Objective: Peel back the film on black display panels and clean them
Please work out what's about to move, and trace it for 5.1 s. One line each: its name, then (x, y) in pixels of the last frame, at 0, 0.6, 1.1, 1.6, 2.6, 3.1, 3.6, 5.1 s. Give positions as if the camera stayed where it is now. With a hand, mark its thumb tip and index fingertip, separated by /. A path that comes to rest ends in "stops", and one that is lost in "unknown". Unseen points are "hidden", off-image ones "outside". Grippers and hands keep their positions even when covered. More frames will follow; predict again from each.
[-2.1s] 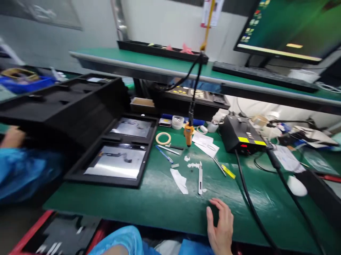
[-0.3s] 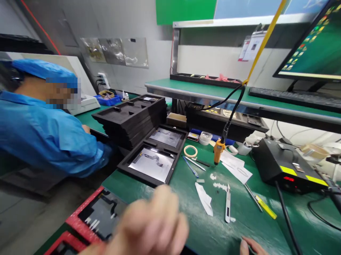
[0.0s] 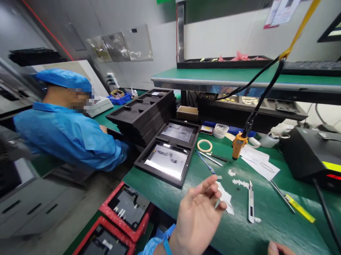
white utility knife: (251, 203) (251, 203) (249, 200) (267, 201) (268, 187) stops
white wiping cloth: (225, 198) (225, 198) (225, 198) (225, 198) (220, 192) (212, 161) (216, 161) (216, 161)
left hand: (206, 182)/(211, 177) (207, 179)/(206, 194) (189, 182)/(182, 173) (200, 187)/(203, 194) (176, 187)/(181, 189) (170, 184)/(175, 187) (163, 172)/(148, 169) (166, 173)/(154, 162)

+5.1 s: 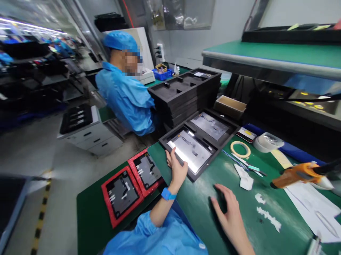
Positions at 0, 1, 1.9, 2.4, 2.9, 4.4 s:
black foam tray with two panels: (199, 139) (202, 141) (127, 168) (200, 40) (270, 58) hidden
left hand: (183, 162)/(176, 147) (145, 165)/(147, 156) unknown
right hand: (213, 194)/(213, 186) (221, 152)/(220, 153) (178, 192)/(167, 165) outside/(212, 49) (265, 40)/(253, 51) outside

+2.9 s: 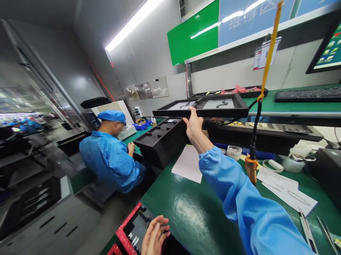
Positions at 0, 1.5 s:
left hand: (159, 219)/(159, 218) outside
right hand: (191, 105)/(189, 109) outside

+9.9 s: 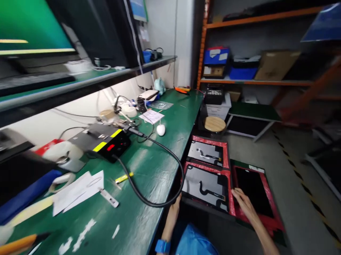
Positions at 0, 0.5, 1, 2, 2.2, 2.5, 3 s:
black tray with red bubble wrap: (207, 172) (209, 168) (195, 169) (168, 208) stops
display panel with flex cable: (206, 188) (204, 190) (207, 187) (212, 180) (213, 178) (190, 197) (151, 227)
right hand: (229, 184)/(230, 185) (218, 182)/(224, 175) (200, 170)/(203, 166) unknown

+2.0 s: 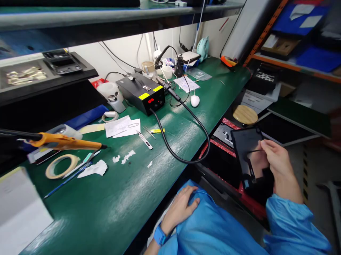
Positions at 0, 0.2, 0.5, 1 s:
display panel with flex cable: (236, 163) (240, 162) (216, 167) (187, 173)
left hand: (199, 199)/(201, 191) (204, 200)/(206, 190) (198, 192)/(197, 174) (179, 177)/(176, 169)

